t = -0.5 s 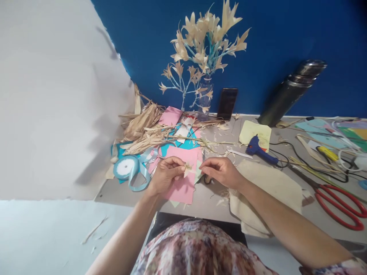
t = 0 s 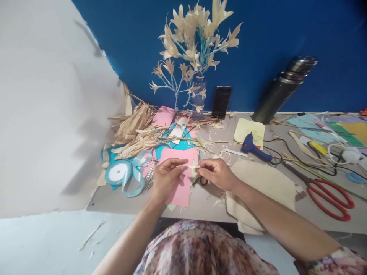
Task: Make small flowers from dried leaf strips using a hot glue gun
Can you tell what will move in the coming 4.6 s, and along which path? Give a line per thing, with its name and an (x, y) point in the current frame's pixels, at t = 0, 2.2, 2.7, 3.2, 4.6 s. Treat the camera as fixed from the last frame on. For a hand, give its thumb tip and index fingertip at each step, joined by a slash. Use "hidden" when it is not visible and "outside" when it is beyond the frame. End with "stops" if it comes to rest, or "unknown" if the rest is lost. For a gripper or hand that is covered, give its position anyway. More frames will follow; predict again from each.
white tape roll: (161, 152) (161, 152) (161, 152) (161, 152) (154, 134)
left hand: (187, 166)/(184, 162) (179, 163)/(184, 166) (224, 196)/(235, 205) (113, 159)/(121, 158) (149, 139)/(149, 140)
right hand: (196, 171)/(198, 176) (237, 170)/(232, 173) (218, 175)/(198, 163) (222, 162)/(219, 165) (224, 163)/(223, 166)

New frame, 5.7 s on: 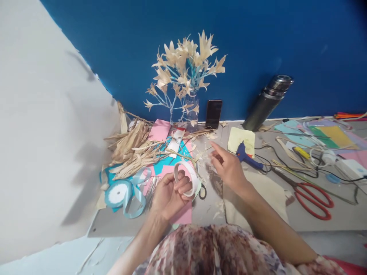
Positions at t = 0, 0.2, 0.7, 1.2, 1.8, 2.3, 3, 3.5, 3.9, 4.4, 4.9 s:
white tape roll: (185, 180) (189, 179) (190, 179) (200, 174) (216, 169) (204, 165) (200, 168) (221, 187) (206, 183) (186, 181) (171, 185)
small black-handled scissors: (201, 188) (201, 188) (201, 188) (201, 188) (201, 188) (201, 188) (201, 188) (201, 188) (201, 188) (201, 188) (208, 176)
left hand: (179, 175)/(177, 180) (182, 174)/(181, 177) (183, 174)/(184, 177) (189, 169)/(192, 175) (202, 170)/(208, 179) (212, 179)/(213, 180) (208, 181)/(206, 165) (216, 185)/(215, 191) (200, 174)/(194, 174) (177, 170)/(174, 168) (161, 174)/(162, 175)
right hand: (212, 158)/(208, 153) (216, 155)/(212, 156) (217, 162)/(218, 174) (225, 157)/(220, 158) (219, 157)/(216, 159) (218, 169)/(216, 168) (220, 180)/(217, 179) (233, 172)/(232, 168) (288, 175)/(282, 176) (220, 190)/(220, 195) (216, 185)/(218, 188)

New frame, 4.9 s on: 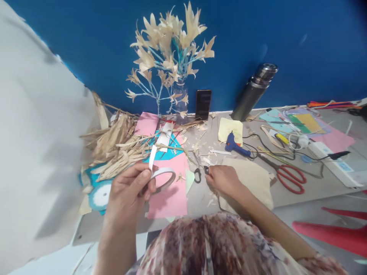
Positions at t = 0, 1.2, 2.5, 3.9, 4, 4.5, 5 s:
white tape roll: (162, 180) (179, 174) (172, 170) (145, 146) stops
small black-handled scissors: (200, 167) (228, 157) (205, 173) (203, 171) (209, 172) (226, 164) (221, 152)
short piece of white tape: hidden hidden hidden (176, 152) (167, 155) (231, 199) (208, 175)
left hand: (151, 170)/(152, 171) (174, 162)/(175, 166) (183, 163)/(187, 164) (174, 154)/(174, 159) (168, 155)/(169, 161) (230, 197)/(229, 201) (207, 172)/(205, 178)
right hand: (208, 175)/(210, 178) (231, 163)/(230, 166) (201, 187)/(212, 181) (211, 175)/(212, 171) (216, 175)/(216, 166) (229, 170)/(237, 171) (220, 157)/(228, 159)

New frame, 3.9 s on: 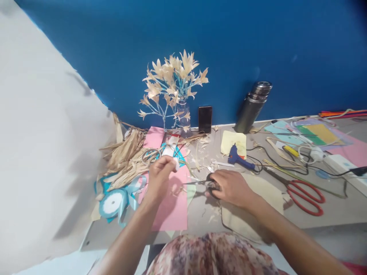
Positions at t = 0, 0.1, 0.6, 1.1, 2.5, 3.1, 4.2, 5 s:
small black-handled scissors: (204, 183) (210, 184) (230, 178) (223, 164) (203, 161) stops
short piece of white tape: (175, 163) (167, 165) (231, 214) (208, 187) (201, 165) (195, 169) (195, 176) (195, 181)
left hand: (174, 165)/(174, 170) (168, 166)/(169, 171) (231, 213)/(230, 217) (206, 184)/(204, 190) (197, 174)/(196, 178) (196, 175)/(194, 178) (195, 181)/(193, 185) (194, 183)/(192, 189)
right hand: (212, 188)/(213, 183) (218, 188)/(217, 178) (233, 183)/(241, 185) (222, 170)/(230, 172) (206, 170)/(200, 170) (202, 174)/(194, 174) (202, 179)/(193, 180) (201, 179)/(197, 183)

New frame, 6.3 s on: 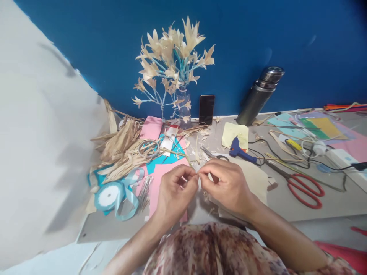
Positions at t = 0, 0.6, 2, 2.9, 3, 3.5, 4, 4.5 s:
short piece of white tape: (198, 175) (197, 177) (197, 184) stops
left hand: (196, 177)/(197, 181) (196, 180)/(195, 187) (197, 186)/(197, 191) (197, 182)/(197, 188) (196, 183)/(197, 189) (196, 184)/(199, 189) (199, 182)/(199, 187) (197, 184)/(198, 190)

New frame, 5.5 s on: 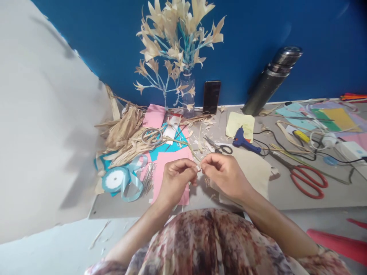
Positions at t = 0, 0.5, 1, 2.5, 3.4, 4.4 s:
short piece of white tape: (200, 170) (199, 171) (198, 169) (198, 172) (195, 180) (173, 177)
left hand: (198, 170)/(199, 174) (198, 169)/(200, 174) (199, 169)/(199, 173) (199, 175)/(202, 181) (193, 182)/(193, 188) (172, 176)/(172, 182)
right hand: (204, 167)/(202, 172) (203, 164)/(201, 168) (209, 159)/(206, 162) (200, 170)/(193, 172) (203, 172)/(200, 180) (213, 176)/(210, 185)

